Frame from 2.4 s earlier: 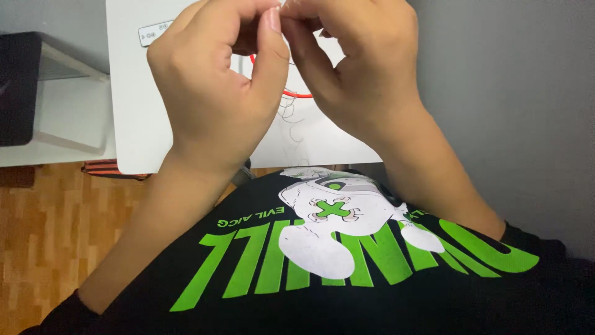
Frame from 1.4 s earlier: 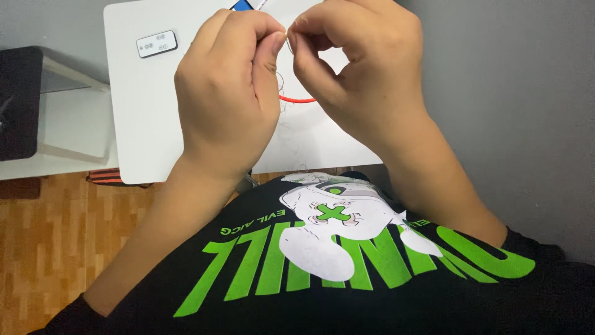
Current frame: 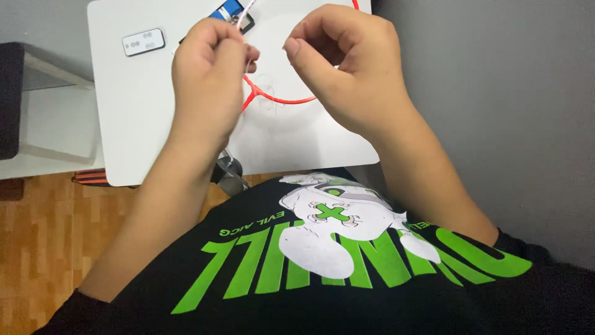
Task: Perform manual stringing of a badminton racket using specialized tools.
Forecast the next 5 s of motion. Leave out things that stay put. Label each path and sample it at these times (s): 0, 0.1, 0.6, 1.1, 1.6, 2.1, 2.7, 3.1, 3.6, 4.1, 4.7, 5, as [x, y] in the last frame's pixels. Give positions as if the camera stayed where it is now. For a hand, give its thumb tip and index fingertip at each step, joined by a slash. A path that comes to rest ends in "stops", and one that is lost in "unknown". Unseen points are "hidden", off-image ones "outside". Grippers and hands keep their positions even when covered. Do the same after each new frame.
white racket string: [253, 88] [240, 82] [219, 131] [204, 129] [200, 119] [237, 86] [262, 122] [259, 108] [271, 129] [271, 137] [270, 140] [268, 135]
red-handled stringing awl: hidden hidden [218, 57] [218, 57] [229, 50] [256, 33] [280, 35] [278, 41] [273, 38] [272, 46] [272, 43] [275, 41]
left hand: [237, 42]/[244, 44] [226, 51]/[236, 53] [207, 93]/[215, 96] [162, 102]/[170, 107] [161, 88]/[171, 89] [213, 28]/[224, 28] [246, 12]/[252, 21] [245, 9]/[252, 23] [244, 16]/[248, 29] [250, 18]/[248, 27] [260, 24]/[254, 26] [238, 26]/[236, 28]
right hand: [290, 47]/[295, 49] [289, 54]/[293, 56] [282, 113]/[280, 114] [219, 56]/[211, 50] [227, 61]/[225, 53] [262, 36]/[252, 40] [287, 39]/[274, 23] [283, 45]/[267, 24] [277, 42]/[261, 20] [277, 36]/[261, 49] [282, 29]/[270, 62] [287, 29]/[270, 48]

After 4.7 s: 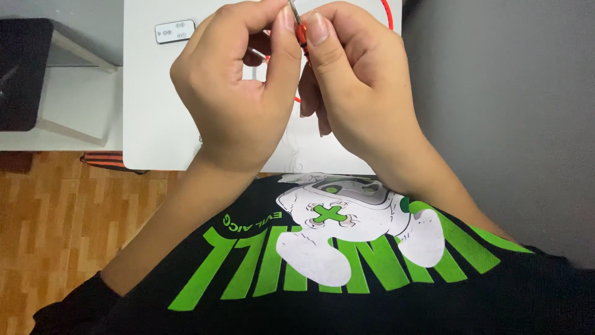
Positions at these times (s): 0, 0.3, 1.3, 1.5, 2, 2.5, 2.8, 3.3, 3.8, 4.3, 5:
white racket string: [292, 140] [290, 134] [282, 125] [287, 126] [288, 127] [288, 129] [287, 136] [296, 136] [299, 144] [300, 140] [291, 137]
red-handled stringing awl: [302, 36] [306, 34] [319, 22] [320, 22] [314, 27] [311, 32] [313, 28] [323, 54] [353, 66] [358, 69] [349, 75]
left hand: [291, 14]/[285, 16] [267, 15]/[265, 18] [271, 0]/[282, 13] [283, 1]/[286, 19] [283, 3]/[280, 23] [276, 26]/[286, 10] [286, 15]/[296, 22] outside/[288, 50] outside/[319, 49] outside/[319, 63] [335, 18]/[305, 80]
right hand: [314, 21]/[297, 56] [320, 21]/[298, 41] [333, 16]/[307, 54] [331, 15]/[307, 48] [324, 19]/[302, 47] [319, 27]/[302, 50] [322, 22]/[306, 55] [330, 12]/[316, 69] outside/[359, 94] [396, 28]/[362, 99] [352, 111]/[360, 109]

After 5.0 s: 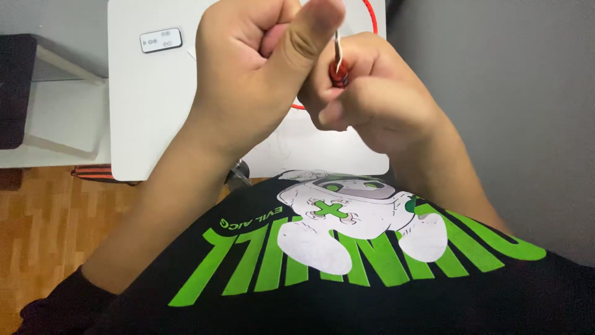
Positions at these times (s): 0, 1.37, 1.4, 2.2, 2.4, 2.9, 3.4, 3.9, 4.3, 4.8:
white racket string: [284, 135] [290, 140] [290, 140] [300, 132] [299, 118] [298, 81] [303, 119] [316, 123] [317, 129] [305, 128]
red-handled stringing awl: [339, 74] [305, 50] [308, 50] [324, 56] [385, 20] [344, 21] [348, 32] [360, 30] [366, 20] [365, 38]
left hand: [323, 18]/[296, 80] [289, 7]/[274, 56] [291, 9]/[277, 57] [304, 16]/[279, 78] [279, 19]/[296, 58] outside/[318, 6] outside/[283, 34] outside/[322, 34] outside/[316, 44] [326, 2]/[323, 43]
right hand: [343, 109]/[351, 107] [294, 72]/[276, 38] [295, 67]/[278, 38] [339, 13]/[337, 52] outside/[376, 27] outside/[342, 54] outside/[347, 54] outside/[357, 47] outside/[365, 51] outside/[362, 63]

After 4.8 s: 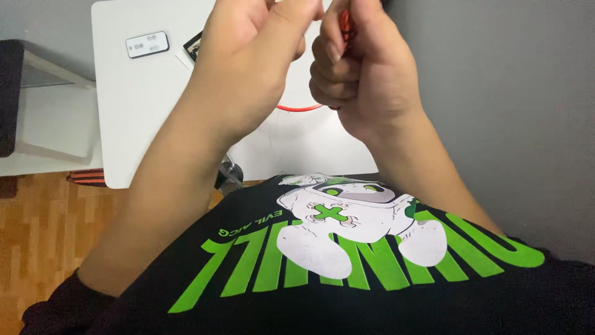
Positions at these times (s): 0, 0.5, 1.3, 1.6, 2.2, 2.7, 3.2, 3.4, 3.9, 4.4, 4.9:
white racket string: [290, 126] [277, 115] [273, 133] [272, 132] [284, 141] [273, 133] [273, 129] [273, 134] [272, 134] [267, 136] [267, 119]
red-handled stringing awl: [347, 30] [347, 22] hidden hidden [365, 19] [355, 21] [346, 22] [339, 20] [340, 13] [330, 13] [292, 8]
left hand: outside/[304, 36] outside/[214, 25] outside/[273, 55] outside/[259, 51] [298, 6]/[306, 16] [298, 7]/[304, 6] [294, 18]/[296, 18] [288, 8]/[292, 24] [283, 9]/[295, 33] [281, 7]/[305, 29] outside/[274, 25]
right hand: outside/[345, 56] outside/[345, 55] outside/[336, 32] outside/[342, 13] outside/[330, 10] [332, 12]/[323, 14] [324, 14]/[321, 16] [316, 16]/[311, 13] [313, 16]/[307, 16] [301, 13]/[293, 16] [308, 16]/[286, 22]

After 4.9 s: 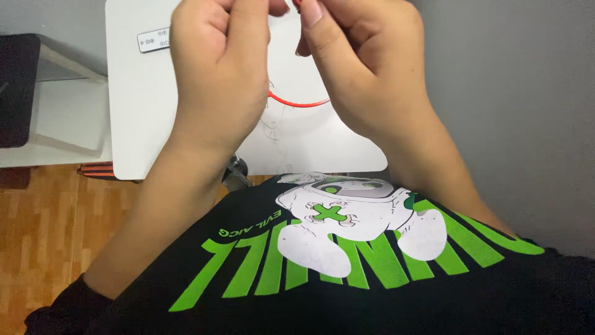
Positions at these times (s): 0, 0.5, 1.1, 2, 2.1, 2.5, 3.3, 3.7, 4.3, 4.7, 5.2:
white racket string: [273, 116] [275, 112] [276, 112] [278, 105] [279, 105] [277, 115] [273, 117] [274, 111] [274, 111] [277, 111] [279, 112]
red-handled stringing awl: [299, 6] [291, 4] [294, 4] [300, 3] [300, 3] [301, 6] [312, 25] [312, 13] [305, 13] [320, 21] [402, 46]
left hand: outside/[281, 23] outside/[279, 23] outside/[275, 35] outside/[288, 26] outside/[291, 26] [259, 4]/[269, 31] [269, 20]/[279, 59] outside/[267, 46] [255, 6]/[283, 32] outside/[242, 67] outside/[185, 51]
right hand: [316, 13]/[293, 19] [300, 9]/[287, 9] [310, 16]/[295, 16] [318, 8]/[299, 6] [314, 4]/[298, 7] [315, 15]/[298, 12] [330, 22]/[312, 27] [323, 8]/[309, 28] [323, 18]/[303, 26] outside/[308, 37] outside

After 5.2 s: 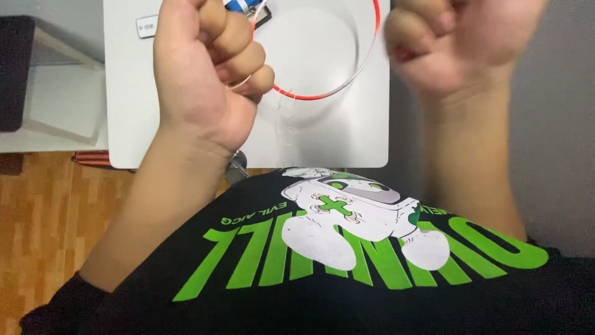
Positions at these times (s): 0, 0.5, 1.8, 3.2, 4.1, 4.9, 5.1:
white racket string: [284, 112] [272, 111] [283, 149] [276, 138] stops
red-handled stringing awl: [403, 48] [295, 2] hidden [194, 16] stops
black tool tray: [249, 11] [249, 11] [249, 11] outside [181, 4] stops
left hand: outside/[192, 49] [244, 8]/[272, 31] outside [194, 43]/[172, 31] [196, 56]/[191, 51] [194, 54]/[189, 52] [183, 45]/[179, 44]
right hand: outside [306, 8]/outside [293, 100]/[285, 112] [286, 117]/[281, 123] [288, 121]/[285, 129] stops

